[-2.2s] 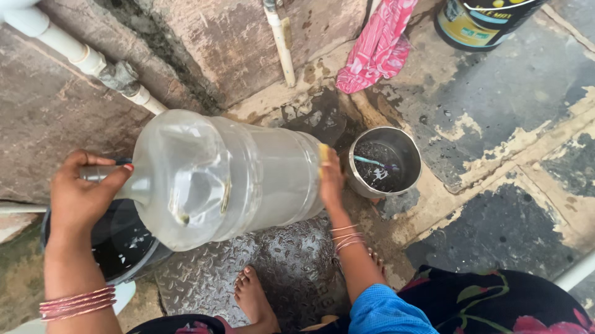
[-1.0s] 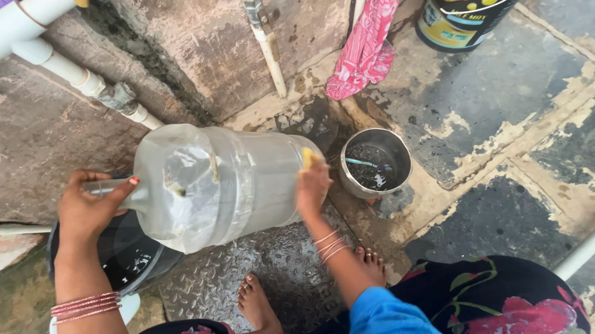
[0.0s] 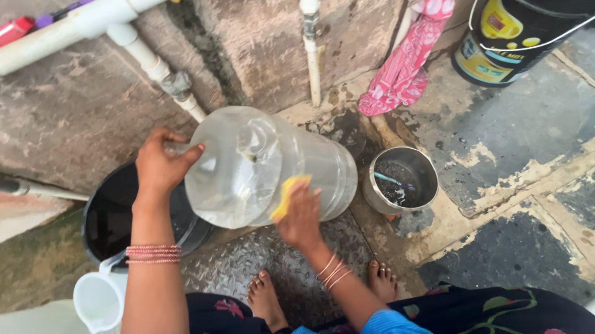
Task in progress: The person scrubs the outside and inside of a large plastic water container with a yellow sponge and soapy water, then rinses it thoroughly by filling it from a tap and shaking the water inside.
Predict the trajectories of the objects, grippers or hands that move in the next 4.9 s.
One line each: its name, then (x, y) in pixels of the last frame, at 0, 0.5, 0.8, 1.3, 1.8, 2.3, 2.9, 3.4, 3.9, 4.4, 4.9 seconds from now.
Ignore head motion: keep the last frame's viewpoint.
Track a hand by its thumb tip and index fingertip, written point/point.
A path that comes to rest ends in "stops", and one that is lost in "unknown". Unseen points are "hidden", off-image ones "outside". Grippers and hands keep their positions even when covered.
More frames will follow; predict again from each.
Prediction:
large clear plastic water container: (268, 169) (261, 173) (265, 172) (264, 175) (263, 170) (265, 175) (270, 182) (276, 179) (276, 177) (277, 176) (280, 180)
yellow sponge: (290, 195) (274, 198) (239, 180) (331, 173) (351, 158) (320, 149) (354, 185) (293, 168) (328, 160) (342, 164) (283, 121)
left hand: (201, 150)/(179, 145) (195, 152)/(175, 147) (197, 152)/(179, 148) (197, 157)/(180, 151) (179, 164)/(167, 161) (183, 162)/(171, 162) (183, 162)/(169, 162) (198, 158)/(172, 156) (199, 156)/(173, 152) (202, 154)/(176, 149) (212, 151)/(189, 145)
right hand: (272, 216)/(292, 185) (258, 220)/(268, 193) (241, 210)/(242, 178) (318, 181)/(332, 165) (354, 158)/(357, 155) (320, 162)/(324, 148) (358, 183)/(346, 180) (304, 184)/(304, 167) (318, 185)/(324, 167) (325, 180)/(341, 158) (285, 140)/(279, 119)

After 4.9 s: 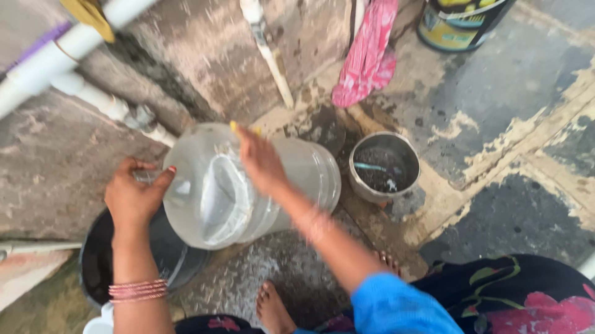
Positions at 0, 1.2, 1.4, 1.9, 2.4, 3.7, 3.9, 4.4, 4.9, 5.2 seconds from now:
large clear plastic water container: (249, 187) (229, 182) (228, 183) (229, 188) (225, 186) (235, 177) (238, 178) stops
yellow sponge: (238, 129) (224, 214) (211, 147) (191, 139) (228, 170) (257, 213) (263, 175) (311, 165) (335, 169) (337, 182)
left hand: (172, 171)/(149, 168) (170, 163)/(147, 159) (173, 164)/(151, 160) (176, 164)/(153, 159) (176, 164)/(153, 158) (170, 161)/(147, 159) (171, 166)/(149, 164) (160, 175)/(143, 172) (153, 179)/(139, 180) (148, 175)/(135, 179)
right hand: (240, 148)/(236, 128) (233, 211)/(224, 203) (225, 170)/(214, 166) (209, 149)/(194, 145) (248, 185)/(227, 176) (245, 236)/(262, 200) (255, 211)/(270, 177) (302, 187)/(315, 169) (341, 171)/(333, 169) (350, 168)/(326, 170)

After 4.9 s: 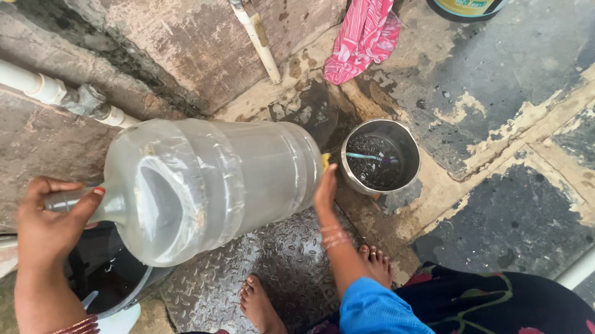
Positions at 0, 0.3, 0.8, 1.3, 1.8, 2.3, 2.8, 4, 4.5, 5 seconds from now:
large clear plastic water container: (212, 184) (213, 185) (215, 189) (212, 192) (213, 192) (211, 192) (212, 191) (210, 197) (205, 195) (204, 189)
yellow sponge: (325, 162) (328, 176) (245, 173) (297, 174) (331, 174) (305, 182) (327, 179) (225, 153) (252, 154) (198, 211)
left hand: (96, 191)/(79, 193) (91, 187)/(76, 192) (90, 185)/(72, 194) (87, 192)/(70, 201) (87, 192)/(70, 199) (85, 190)/(69, 200) (88, 194)/(69, 204) (84, 199)/(54, 204) (88, 192)/(62, 194) (84, 176)/(63, 182)
right hand: (332, 166)/(324, 162) (342, 161)/(317, 162) (249, 196)/(251, 173) (329, 176)/(322, 170) (337, 174)/(326, 166) (295, 196)/(305, 171) (336, 171)/(323, 163) (219, 167)/(226, 149) (241, 165)/(250, 139) (200, 252)/(210, 185)

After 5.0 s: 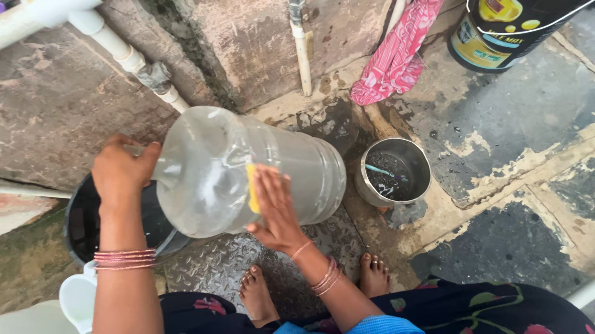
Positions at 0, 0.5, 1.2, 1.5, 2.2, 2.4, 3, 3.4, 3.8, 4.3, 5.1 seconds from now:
large clear plastic water container: (247, 174) (253, 177) (249, 177) (251, 178) (248, 175) (247, 170) (240, 174) (230, 177) (235, 181) (231, 176) (233, 165)
yellow sponge: (254, 186) (275, 173) (333, 168) (348, 166) (346, 177) (285, 155) (211, 135) (216, 152) (224, 165) (230, 156) (216, 134)
left hand: (156, 144)/(134, 147) (167, 147)/(141, 145) (152, 150)/(125, 153) (157, 151)/(124, 156) (159, 153)/(119, 148) (166, 150)/(139, 145) (181, 143)/(162, 139) (191, 152)/(169, 139) (197, 155)/(176, 142) (195, 150)/(175, 139) (193, 145)/(173, 133)
right hand: (255, 219)/(263, 168) (283, 196)/(290, 159) (347, 187)/(335, 184) (348, 171)/(343, 164) (332, 182)/(347, 170) (285, 179)/(295, 157) (186, 195)/(210, 149) (200, 206)/(213, 147) (197, 216)/(223, 158) (208, 207)/(228, 148) (194, 183)/(210, 134)

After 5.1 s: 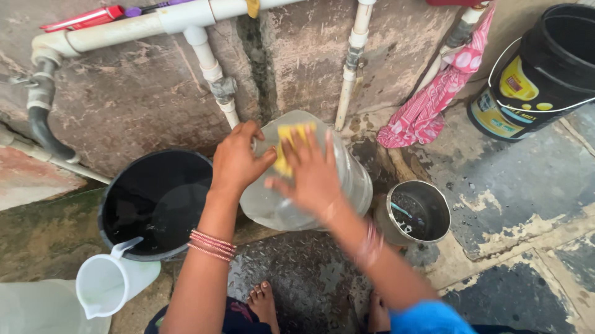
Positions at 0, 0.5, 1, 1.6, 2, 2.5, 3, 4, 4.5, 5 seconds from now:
large clear plastic water container: (305, 173) (307, 167) (306, 166) (300, 170) (297, 179) (293, 180) (307, 174) (293, 177) (290, 168) (292, 172)
yellow sponge: (293, 144) (324, 147) (325, 163) (361, 201) (352, 163) (365, 180) (339, 161) (365, 179) (348, 176) (365, 195)
left hand: (274, 151)/(259, 138) (266, 151)/(253, 139) (248, 153)/(235, 141) (227, 149)/(217, 145) (232, 142)/(213, 140) (229, 144)/(209, 135) (251, 135)/(241, 130) (232, 139)/(220, 137) (222, 136)/(206, 138) (224, 139)/(201, 134)
right hand: (267, 184)/(285, 143) (332, 164)/(335, 142) (328, 194)/(327, 159) (375, 191)/(358, 186) (355, 172)/(342, 172) (353, 183)/(364, 173) (343, 186)/(341, 156) (351, 187)/(359, 171) (335, 191)/(348, 177) (378, 187)/(354, 187)

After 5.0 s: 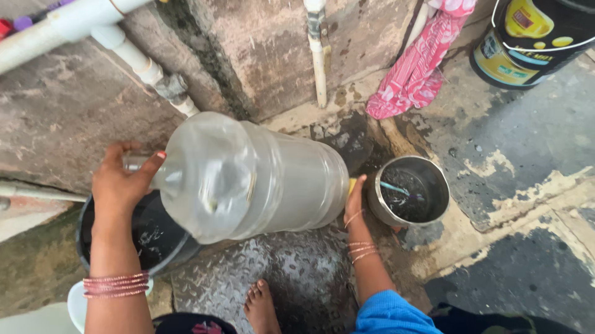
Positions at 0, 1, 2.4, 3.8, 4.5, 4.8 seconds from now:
large clear plastic water container: (251, 180) (255, 189) (243, 189) (252, 182) (251, 158) (264, 168)
yellow sponge: (352, 186) (286, 174) (218, 181) (354, 219) (345, 253) (345, 253)
left hand: (161, 158)/(137, 155) (189, 156)/(174, 142) (185, 157)/(172, 150) (181, 157)/(165, 150) (109, 167)/(70, 126) outside
right hand: (364, 177)/(342, 178) (313, 189)/(301, 163) (227, 214)/(229, 176) (365, 206)/(368, 205) (384, 187)/(347, 182) (440, 194)/(392, 167)

